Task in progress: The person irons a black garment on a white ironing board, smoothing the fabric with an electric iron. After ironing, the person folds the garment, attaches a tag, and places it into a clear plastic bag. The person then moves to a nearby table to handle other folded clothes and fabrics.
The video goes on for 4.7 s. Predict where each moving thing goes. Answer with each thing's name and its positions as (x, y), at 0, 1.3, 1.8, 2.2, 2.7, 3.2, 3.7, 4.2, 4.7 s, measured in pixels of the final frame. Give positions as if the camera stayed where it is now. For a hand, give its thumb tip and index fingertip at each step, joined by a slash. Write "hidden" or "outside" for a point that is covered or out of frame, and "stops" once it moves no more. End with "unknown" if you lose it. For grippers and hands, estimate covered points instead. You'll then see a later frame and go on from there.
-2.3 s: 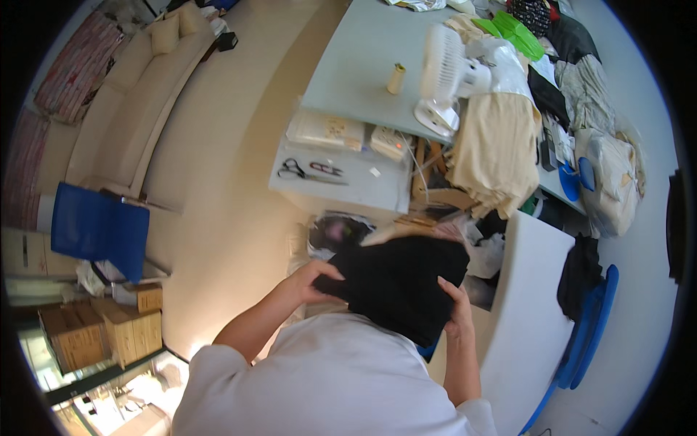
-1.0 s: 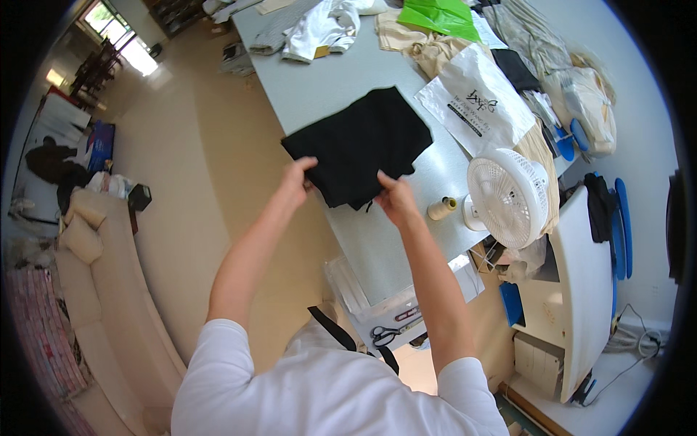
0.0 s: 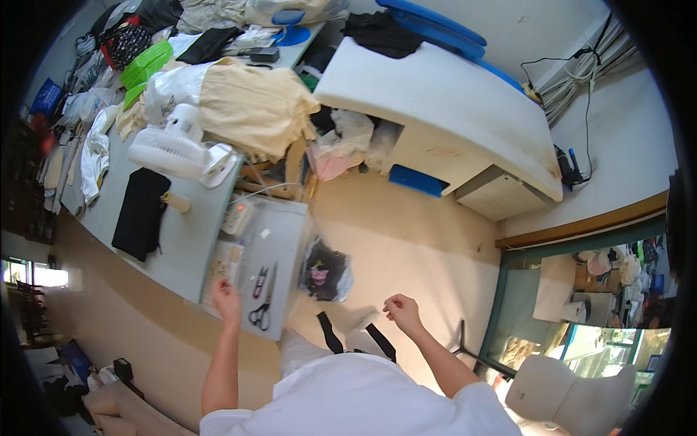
black trousers with white waistband lining: (381, 35) (423, 13) (541, 21) (464, 37) (452, 81) (486, 80) (480, 89) (524, 71) (492, 94)
left hand: (229, 287)/(225, 280) (469, 24)/(464, 27) outside outside (483, 126)/(482, 122) (501, 135)/(504, 123) (447, 94)/(448, 91) (488, 37)/(493, 37) (479, 104)/(480, 103)
right hand: (387, 301)/(385, 305) (458, 135)/(456, 137) (501, 95)/(509, 92) (516, 116)/(515, 115) (510, 151)/(509, 154) (516, 135)/(515, 134) (531, 133)/(524, 124) (551, 113)/(547, 103) (532, 143)/(530, 142)

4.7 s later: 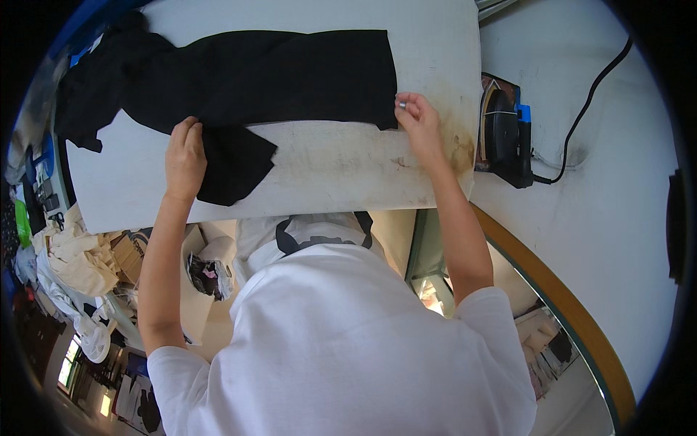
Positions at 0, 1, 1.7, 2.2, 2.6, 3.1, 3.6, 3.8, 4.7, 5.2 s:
black trousers with white waistband lining: (212, 85) (186, 55) (218, 111) (213, 97) (231, 124) (225, 119) stops
black steam iron with blue handle: (505, 135) (505, 135) (505, 135) (505, 135) (505, 135) (505, 135) (505, 135) (505, 135) (416, 187) (377, 189)
left hand: (196, 131)/(198, 124) (66, 131)/(67, 123) (193, 196)/(198, 183) (233, 131)/(238, 120) (230, 64)/(224, 56) (284, 101)/(273, 71) (356, 188)/(359, 149) (375, 199)/(377, 158) (361, 200)/(365, 173) (288, 196)/(284, 173)
right hand: (393, 108)/(397, 97) (464, 51)/(471, 32) (410, 151)/(410, 147) (403, 131)/(402, 124) (379, 99)/(385, 79) (369, 85)/(382, 59) (397, 153)/(401, 127) (483, 142)/(506, 128) (421, 187)/(437, 184) (376, 203)/(397, 195)

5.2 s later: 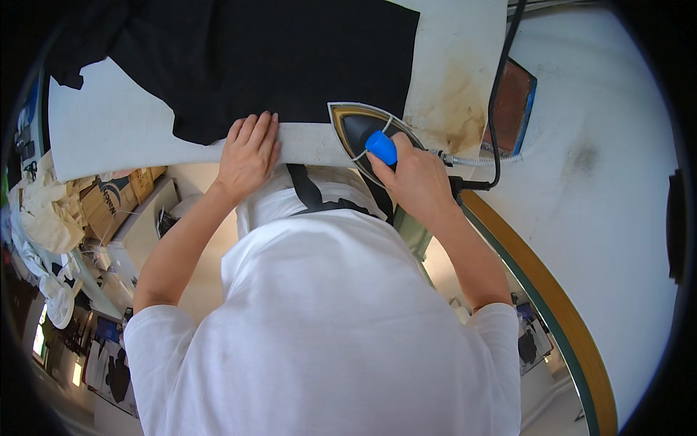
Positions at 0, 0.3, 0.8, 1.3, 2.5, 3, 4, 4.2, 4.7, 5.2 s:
black trousers with white waistband lining: (218, 54) (218, 54) (218, 54) (218, 54) (218, 54) (218, 54) (212, 54) (240, 62) (296, 21) (283, 6)
black steam iron with blue handle: (381, 145) (431, 153) (430, 79) (420, 34) (465, 117) (452, 58) (492, 78) (492, 78) (492, 78) (485, 79)
left hand: (278, 141)/(277, 114) (328, 77)/(325, 45) (335, 35)/(328, 4) (295, 12)/outside (393, 129)/(396, 92) (387, 161)/(402, 129) (155, 93)/(161, 68) unknown
right hand: (379, 159)/(403, 154) (434, 145)/(449, 149) (433, 54)/(449, 69) (417, 1)/(436, 16) (468, 98)/(477, 111) (449, 30)/(464, 41) (413, 133)/(395, 113) (406, 136)/(406, 118) (408, 50)/(411, 59) (501, 48)/(494, 62)

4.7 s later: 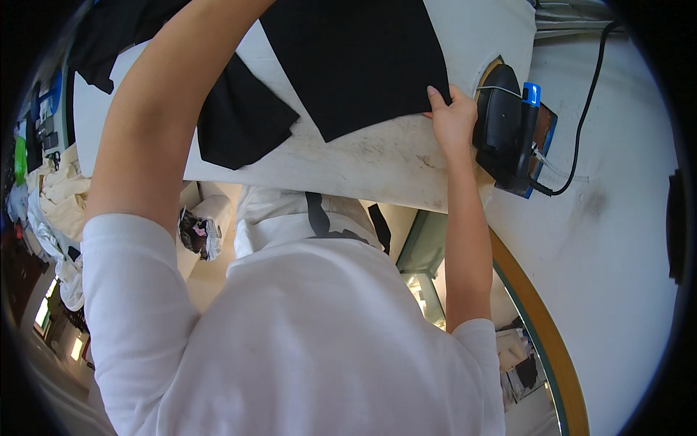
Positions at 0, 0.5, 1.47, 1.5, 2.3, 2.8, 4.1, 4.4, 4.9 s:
black trousers with white waistband lining: (321, 49) (308, 35) (308, 35) (308, 35) (180, 57) (238, 60) (271, 83) (268, 80) outside
black steam iron with blue handle: (506, 129) (501, 125) (494, 141) (499, 146) (507, 142) stops
left hand: outside (354, 165)/(354, 122) (280, 134)/(266, 119) (280, 128)/(263, 112) (169, 123)/(180, 139) (217, 125)/(225, 122) (268, 39)/(270, 39) (250, 40)/(255, 37) (145, 35)/(148, 27)
right hand: (429, 87)/(431, 95) (521, 91)/(513, 103) (513, 114)/(521, 125) (518, 113)/(530, 121) (342, 46)/(338, 35) (317, 89)/(315, 85) (300, 58)/(308, 53) (299, 57)/(305, 53) (317, 90)/(326, 92)

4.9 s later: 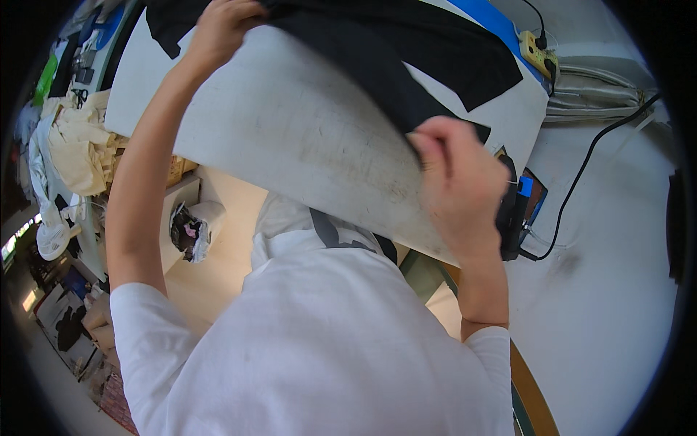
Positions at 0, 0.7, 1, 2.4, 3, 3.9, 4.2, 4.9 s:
black trousers with white waistband lining: (359, 38) (339, 82) (347, 90) (332, 91) stops
black steam iron with blue handle: (512, 207) (512, 207) (512, 207) (512, 207) (492, 200) (415, 166) (329, 175) (299, 197)
left hand: (252, 17)/(259, 12) (354, 9)/(360, 6) (302, 98)/(310, 84) (337, 186)/(322, 148) (387, 193)/(397, 159) (297, 173)/(290, 143) (283, 108)/(275, 82) (277, 96)/(261, 68)
right hand: (420, 136)/(428, 140) (394, 128)/(396, 133) (393, 165)/(408, 145) (414, 178)/(418, 163) (493, 175)/(499, 185) (406, 155)/(425, 153) (327, 179)/(348, 164) (294, 206)/(310, 187)

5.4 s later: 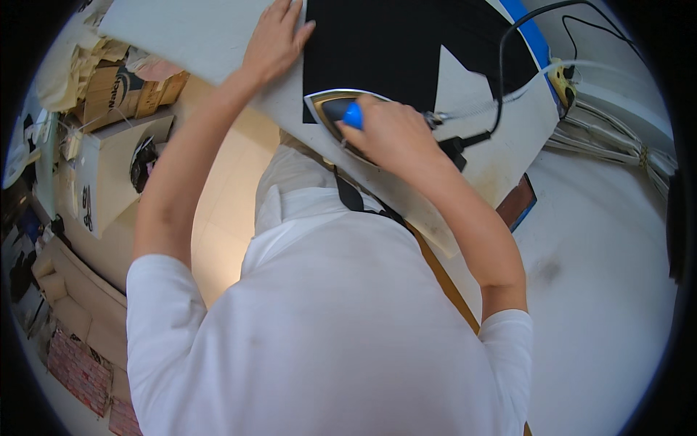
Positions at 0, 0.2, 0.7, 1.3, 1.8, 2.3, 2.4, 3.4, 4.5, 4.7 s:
black trousers with white waistband lining: (387, 33) (387, 33) (387, 33) (387, 33) (387, 33) (387, 33) (387, 33) (387, 33) outside hidden
black steam iron with blue handle: (365, 125) (443, 146) (505, 182) (505, 182) (505, 182) (424, 126) (400, 110) (511, 227) (537, 179) (537, 179)
left hand: (309, 28)/(299, 1) (355, 80)/(346, 40) (391, 91)/(392, 54) (312, 56)/(314, 27) (323, 77)/(321, 39) (329, 145)/(326, 99) (326, 146)/(322, 100) (367, 121)/(374, 80) outside unknown
right hand: (346, 126)/(367, 114) (439, 124)/(453, 130) (495, 132)/(508, 121) (424, 64)/(430, 48) (526, 150)/(541, 144) (411, 119)/(427, 119) (391, 110)/(407, 108) (523, 202)/(523, 205) (345, 108)/(349, 105) outside

